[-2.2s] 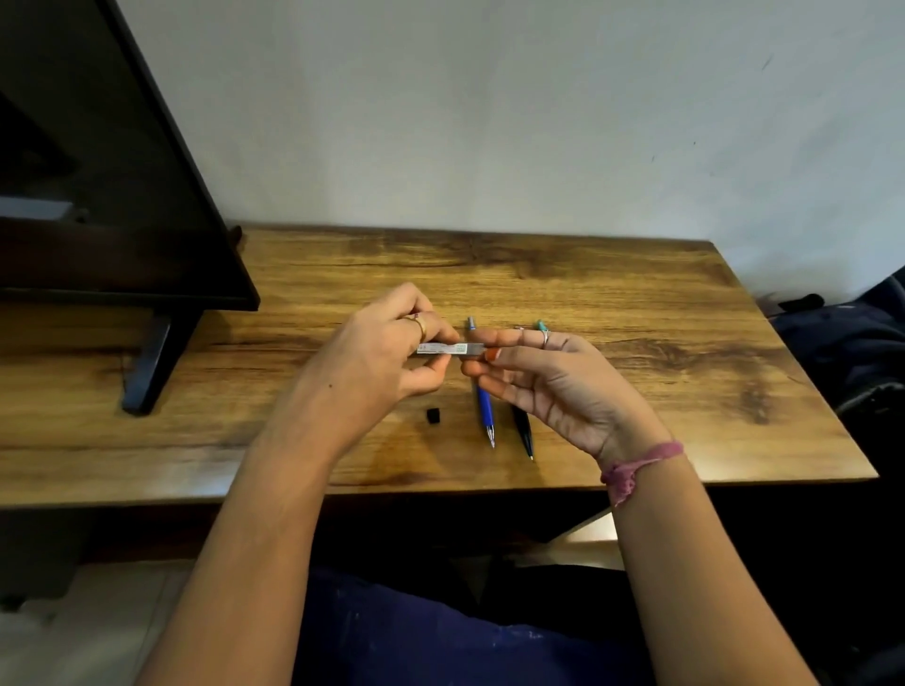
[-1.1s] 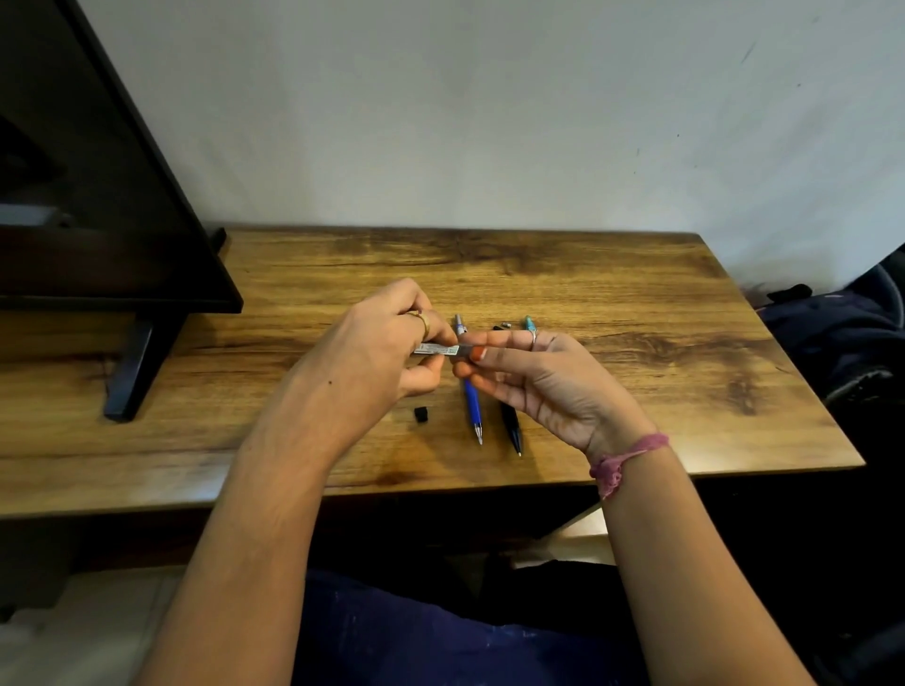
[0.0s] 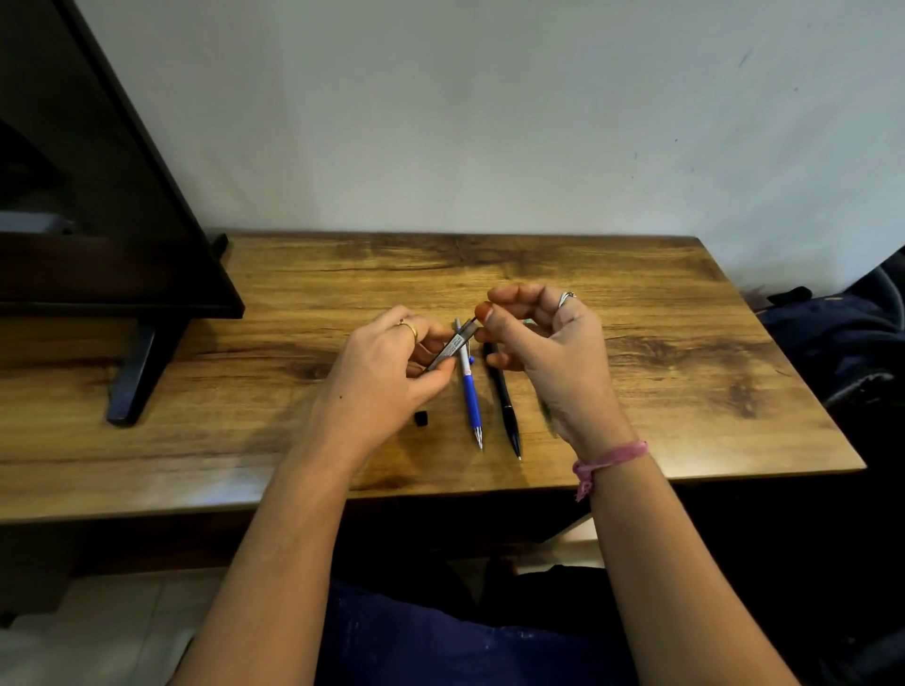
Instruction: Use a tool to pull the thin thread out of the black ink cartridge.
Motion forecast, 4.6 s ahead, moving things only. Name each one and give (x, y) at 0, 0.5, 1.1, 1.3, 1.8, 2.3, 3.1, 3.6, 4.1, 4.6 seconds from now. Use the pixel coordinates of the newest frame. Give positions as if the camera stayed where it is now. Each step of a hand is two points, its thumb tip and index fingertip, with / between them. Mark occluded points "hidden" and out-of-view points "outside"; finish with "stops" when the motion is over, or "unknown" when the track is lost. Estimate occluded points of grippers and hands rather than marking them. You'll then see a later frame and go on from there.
grey lead refill case with white label: (451, 347) (458, 338) (441, 338) (445, 343) (455, 341) (453, 336) (463, 327) (465, 333) stops
left hand: (454, 356)/(452, 329) (461, 350)/(459, 318) (431, 344)/(442, 316) (433, 346)/(447, 319) (439, 342)/(450, 324) (440, 342)/(454, 313) (466, 337)/(465, 306) (461, 342)/(468, 312) (462, 344)/(466, 314) (465, 352)/(469, 323)
right hand: (481, 308)/(492, 294) (484, 309)/(487, 289) (476, 351)/(462, 334) (477, 354)/(461, 338) (483, 356)/(469, 341) (489, 339)/(484, 323) (505, 298)/(504, 276) (507, 299)/(512, 278) stops

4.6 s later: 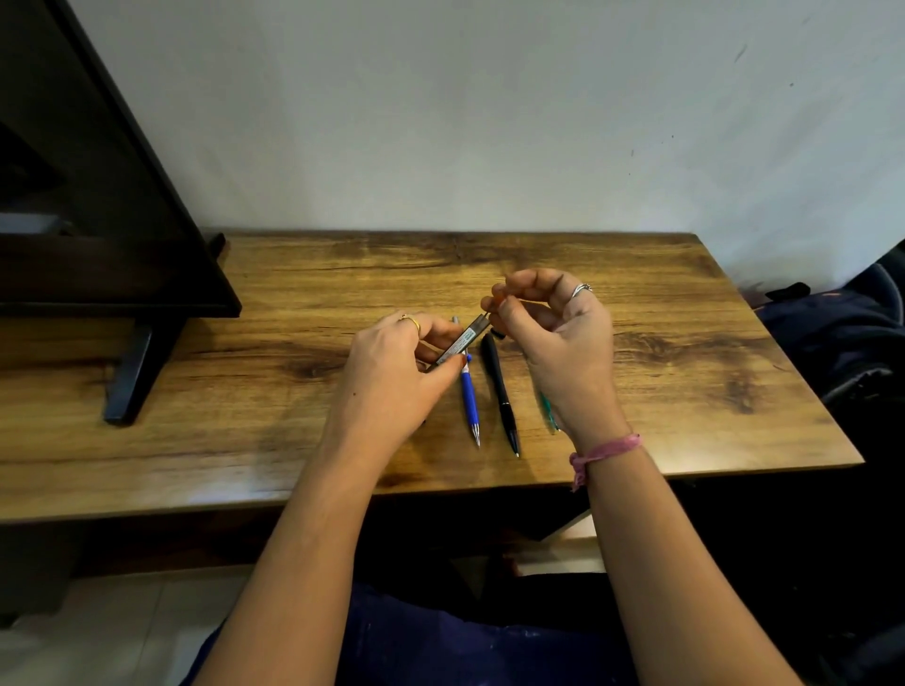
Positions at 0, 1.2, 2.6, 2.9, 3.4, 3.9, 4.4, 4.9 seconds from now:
grey lead refill case with white label: (461, 341) (460, 344) (461, 343) (454, 344) (449, 344) (419, 315) (419, 326) (422, 331)
thin thread-like pencil lead: (489, 310) (490, 311) (486, 308) (486, 309) (484, 307) (476, 311) (471, 315) (473, 319)
left hand: (461, 353)/(464, 323) (460, 360)/(463, 331) (458, 359)/(461, 333) (454, 359)/(453, 332) (449, 362)/(451, 323) (436, 324)/(446, 320) (454, 327)/(454, 334) (455, 333)/(453, 347)
right hand: (500, 301)/(508, 282) (505, 300)/(525, 277) (499, 303)/(516, 278) (499, 297)/(515, 279) (502, 290)/(519, 275) (496, 295)/(511, 274) (483, 298)/(497, 278) (498, 285)/(513, 266)

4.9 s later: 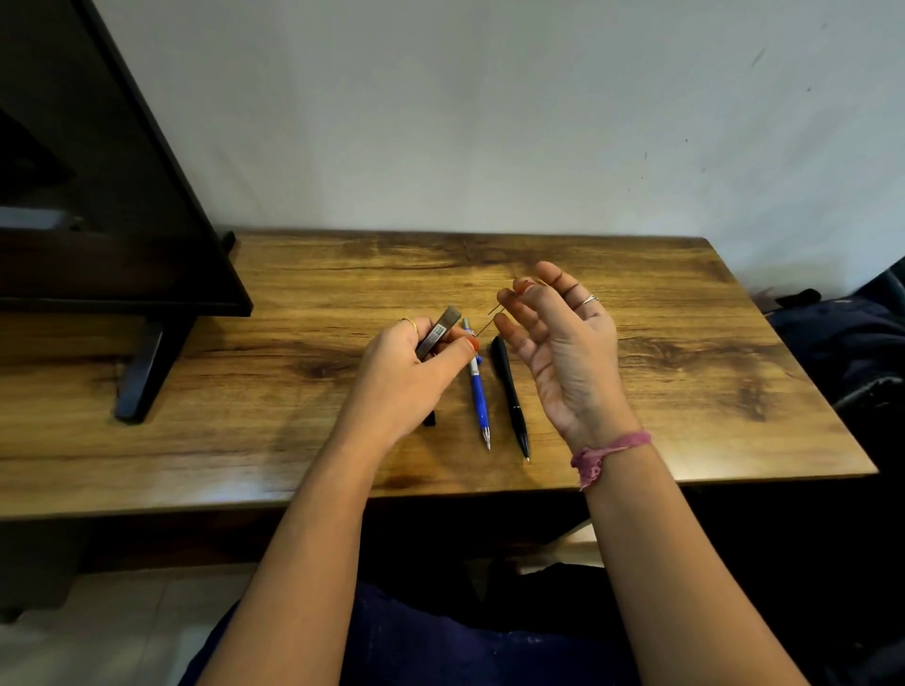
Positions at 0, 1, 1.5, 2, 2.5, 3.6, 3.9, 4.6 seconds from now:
grey lead refill case with white label: (438, 332) (425, 319) (443, 325) (449, 330) (451, 330) (428, 319) (413, 350) (411, 372)
thin thread-like pencil lead: (491, 321) (480, 298) (513, 281) (489, 292) (489, 289) hidden hidden hidden
left hand: (472, 334)/(470, 348) (463, 316)/(461, 327) (473, 328)/(474, 326) (477, 328)/(479, 333) (479, 329)/(482, 335) (435, 331)/(423, 312) (416, 351)/(405, 347) (430, 355)/(399, 346)
right hand: (517, 287)/(532, 268) (497, 304)/(492, 300) (530, 273)/(531, 272) (503, 280)/(505, 278) (497, 283)/(496, 280) (515, 315)/(506, 288) (522, 313)/(525, 285) (547, 307)/(546, 291)

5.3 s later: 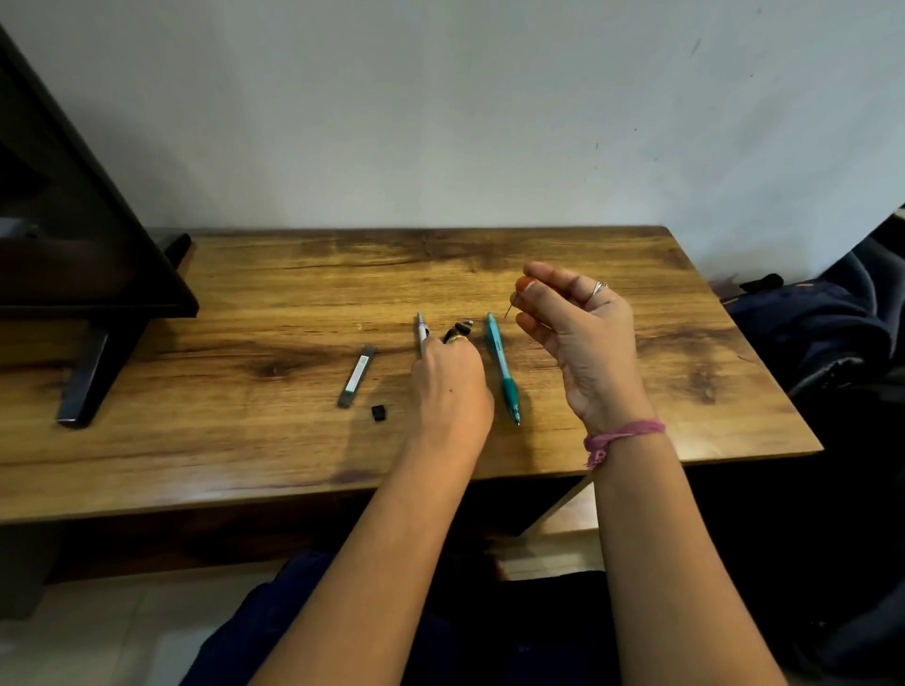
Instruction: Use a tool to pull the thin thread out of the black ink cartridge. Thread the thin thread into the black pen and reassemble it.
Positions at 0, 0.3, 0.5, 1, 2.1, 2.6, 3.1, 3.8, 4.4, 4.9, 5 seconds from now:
black mechanical pencil: (463, 371) (467, 365) (480, 345) (484, 250) (468, 249) (470, 253) (465, 259) (443, 282) (460, 368) (450, 375) (448, 375)
thin thread-like pencil lead: (512, 304) (512, 292) (518, 261) (555, 113) (540, 126) (530, 153) hidden hidden hidden hidden hidden
left hand: (472, 371)/(458, 354) (479, 367)/(461, 352) (490, 325)/(472, 306) (499, 256)/(487, 231) (488, 253)/(473, 228) (491, 258)/(475, 231) (489, 262)/(473, 234) (463, 274)/(444, 263) (334, 282)/(331, 282) (330, 305)/(333, 307) (331, 308)/(332, 307)
right hand: (520, 290)/(525, 272) (523, 278)/(531, 260) (533, 248)/(541, 228) (586, 98)/(595, 71) (564, 85)/(574, 56) (543, 129)/(550, 96) (569, 149)/(546, 114) (445, 318)/(457, 291) (464, 379)/(472, 377) (460, 381)/(471, 378) (461, 373)/(473, 375)

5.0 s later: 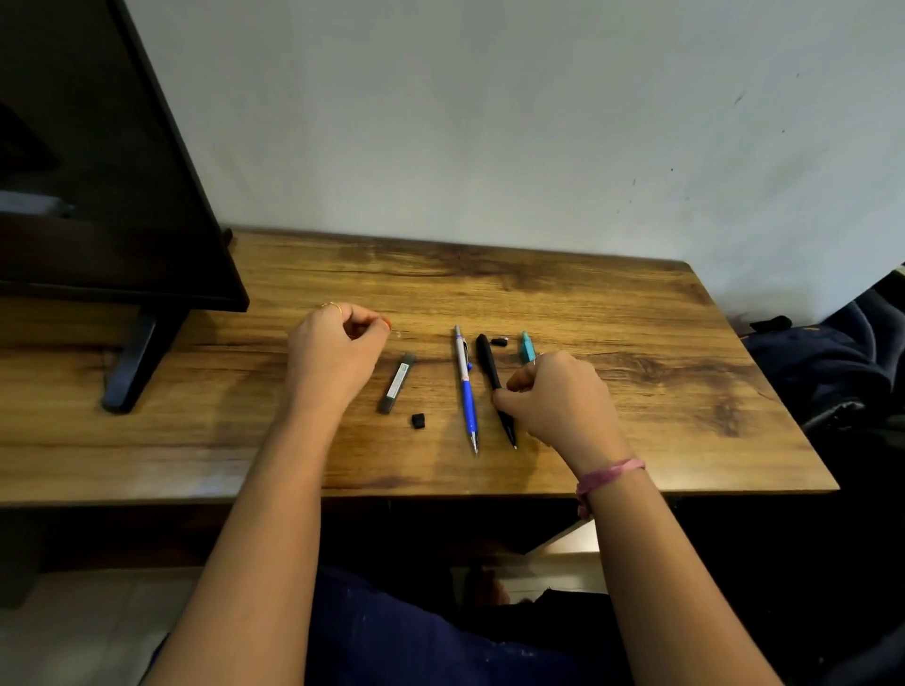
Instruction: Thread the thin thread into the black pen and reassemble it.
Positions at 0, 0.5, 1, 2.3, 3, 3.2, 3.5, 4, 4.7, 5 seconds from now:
grey lead refill case with white label: (397, 383) (397, 383) (391, 373) (477, 256) (478, 261) (465, 270) (422, 375) (425, 405) stops
small square black case cap: (417, 420) (413, 421) hidden (520, 227) (501, 220) (476, 236) (424, 351) (430, 365) hidden hidden
black mechanical pencil: (498, 390) (502, 396) (502, 396) (502, 396) (502, 396) (502, 396) (502, 396) (506, 392) (501, 364) (490, 353)
left hand: (382, 315)/(382, 315) (384, 324)/(382, 329) (401, 373)/(388, 368) (472, 265)/(453, 246) (473, 267)/(456, 251) (461, 277)/(448, 271) (426, 369)/(405, 375) (442, 371)/(414, 385) (495, 326)/(485, 321) (486, 320)/(475, 315)
right hand: (501, 390)/(511, 392) (401, 410)/(399, 401) (432, 395)/(432, 388) (527, 230)/(531, 206) (544, 283)/(514, 197) (548, 276)/(543, 232) (516, 376)/(523, 381) (498, 384)/(514, 380) (529, 330)/(525, 336) (527, 306)/(518, 298)

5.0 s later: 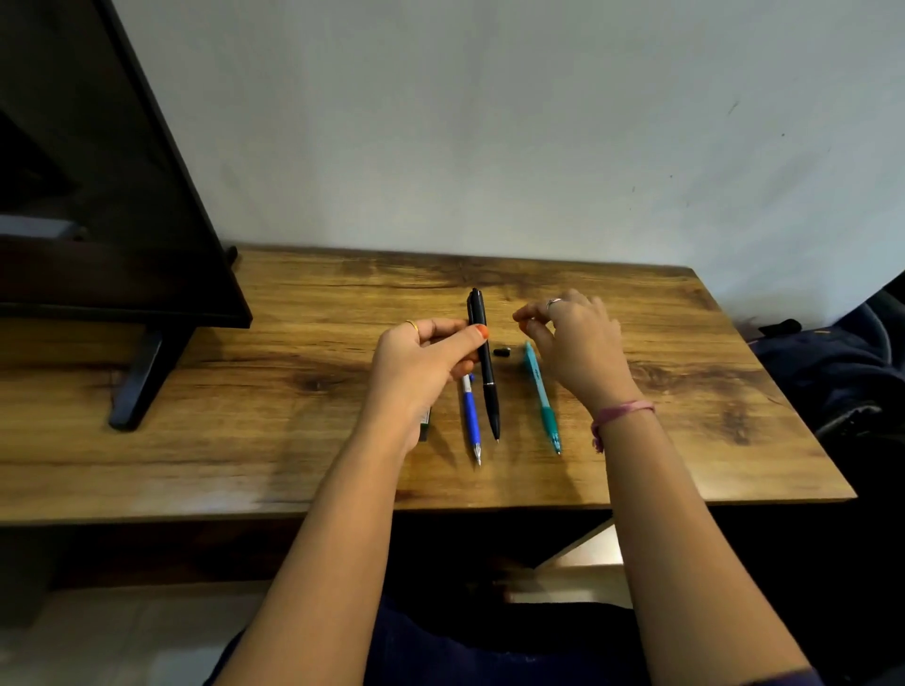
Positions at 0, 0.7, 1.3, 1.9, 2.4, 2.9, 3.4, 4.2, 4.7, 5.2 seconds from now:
black mechanical pencil: (486, 364) (483, 359) (502, 312) (513, 321) (522, 331) (499, 334) (478, 332) (509, 334) stops
small black pencil end cap: (502, 351) (502, 351) (502, 351) (502, 351) (502, 351) hidden hidden (555, 229) (556, 234) (542, 244)
tiny metal eraser plug: hidden hidden (533, 229) (552, 235) (541, 237) (516, 247) (494, 246) (548, 248) (550, 253) hidden
left hand: (484, 331)/(473, 326) (486, 326)/(475, 324) (514, 294)/(508, 278) (528, 300)/(526, 276) (530, 302)/(526, 287) (511, 305)/(500, 293) (492, 302)/(483, 291) (529, 314)/(521, 295) (532, 316)/(523, 295) (523, 314)/(519, 297)
right hand: (527, 315)/(518, 307) (508, 336)/(501, 328) (538, 225)/(530, 222) (565, 238)/(550, 233) (546, 238)/(536, 230) (531, 283)/(516, 269) (494, 331)/(492, 331) (571, 221)/(548, 211) (571, 229)/(550, 217) (554, 247)/(536, 234)

